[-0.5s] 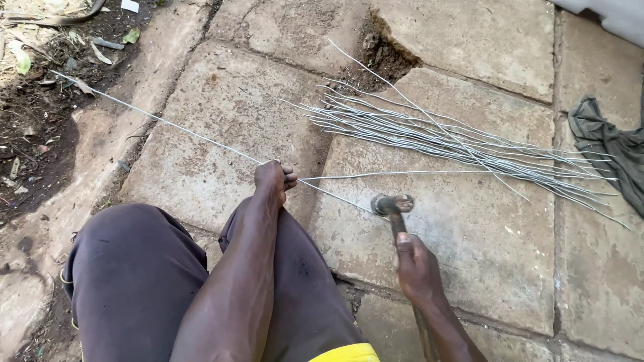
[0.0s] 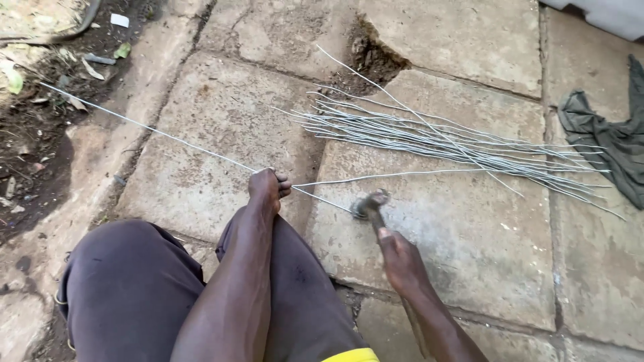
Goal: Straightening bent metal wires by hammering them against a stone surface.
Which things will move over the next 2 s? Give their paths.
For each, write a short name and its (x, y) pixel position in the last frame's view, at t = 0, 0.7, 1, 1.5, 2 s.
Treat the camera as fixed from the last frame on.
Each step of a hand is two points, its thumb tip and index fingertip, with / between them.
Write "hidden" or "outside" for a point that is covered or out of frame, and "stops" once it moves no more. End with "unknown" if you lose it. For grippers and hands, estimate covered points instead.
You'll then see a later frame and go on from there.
ball-peen hammer: (379, 226) (408, 240) (406, 243) (393, 239) (400, 240)
long silver metal wire: (203, 150) (214, 149) (212, 148) (226, 148) (221, 153)
left hand: (269, 171)/(274, 171) (267, 169)/(276, 169) (266, 167)/(273, 167) (250, 156)/(270, 168) (252, 162)/(269, 168)
right hand: (386, 231)/(378, 239) (413, 253)/(402, 262) (417, 255)/(406, 269) (401, 253)/(395, 274) (408, 248)/(396, 263)

